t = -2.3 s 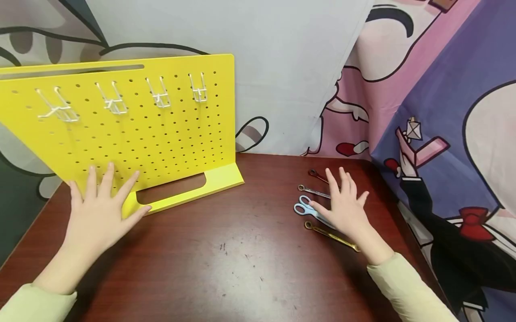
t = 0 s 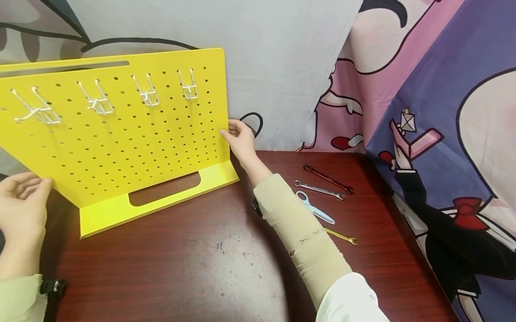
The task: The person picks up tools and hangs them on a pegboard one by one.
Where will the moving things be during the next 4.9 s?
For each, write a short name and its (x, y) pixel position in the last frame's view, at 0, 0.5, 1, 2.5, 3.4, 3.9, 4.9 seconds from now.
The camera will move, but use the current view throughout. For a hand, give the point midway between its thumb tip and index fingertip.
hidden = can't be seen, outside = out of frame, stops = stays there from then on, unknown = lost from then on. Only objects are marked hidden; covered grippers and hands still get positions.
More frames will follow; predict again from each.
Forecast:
yellow pegboard: (135, 131) (135, 131) (164, 128) (228, 125) stops
left hand: (38, 178) (37, 178) (74, 164) (148, 142) (123, 102) (118, 49) (150, 59)
right hand: (221, 125) (223, 125) (246, 127) (299, 140) (300, 140) (300, 140) (310, 144)

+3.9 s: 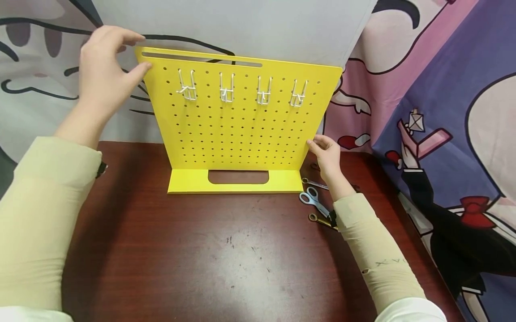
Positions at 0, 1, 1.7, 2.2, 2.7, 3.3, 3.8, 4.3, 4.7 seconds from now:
red wrench: (334, 176) (334, 176) (334, 176) (332, 175) (332, 176) (332, 176) (343, 168) (333, 156) (316, 141)
left hand: (141, 46) (170, 57) stops
right hand: (309, 138) (319, 143) (327, 166) (327, 171) (326, 172) (328, 173) (336, 163) (328, 147) (316, 132)

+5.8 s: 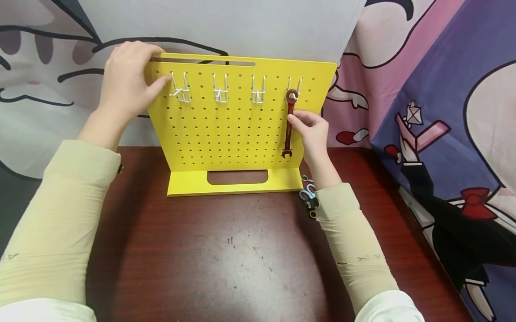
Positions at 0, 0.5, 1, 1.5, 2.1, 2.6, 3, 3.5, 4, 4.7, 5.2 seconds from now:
silver wrench: (308, 179) (308, 179) (308, 179) (308, 179) (308, 179) (322, 182) (324, 184) (325, 184) (324, 178) (308, 167) (292, 156)
right hand: (291, 113) (288, 113) (299, 126) (312, 156) (318, 178) (319, 181) (320, 183) (321, 183) (320, 177) (305, 162) (289, 149)

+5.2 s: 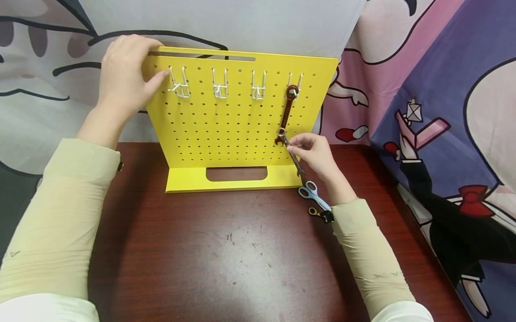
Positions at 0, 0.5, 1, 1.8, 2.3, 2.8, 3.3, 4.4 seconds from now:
silver wrench: (292, 153) (274, 136) (264, 123) (257, 121) (256, 119) (255, 114) stops
right hand: (288, 146) (272, 129) (263, 114) (256, 110) (256, 108) (263, 116) (278, 142) (316, 191)

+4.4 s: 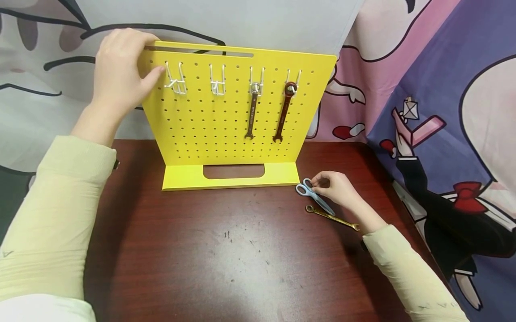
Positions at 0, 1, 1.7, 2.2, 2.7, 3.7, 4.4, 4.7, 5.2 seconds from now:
light blue scissors: (314, 195) (314, 195) (314, 194) (310, 192) (292, 181) (239, 143) (223, 107) stops
right hand: (313, 188) (317, 200) (318, 200) (315, 197) (296, 185) (242, 147) (223, 114) stops

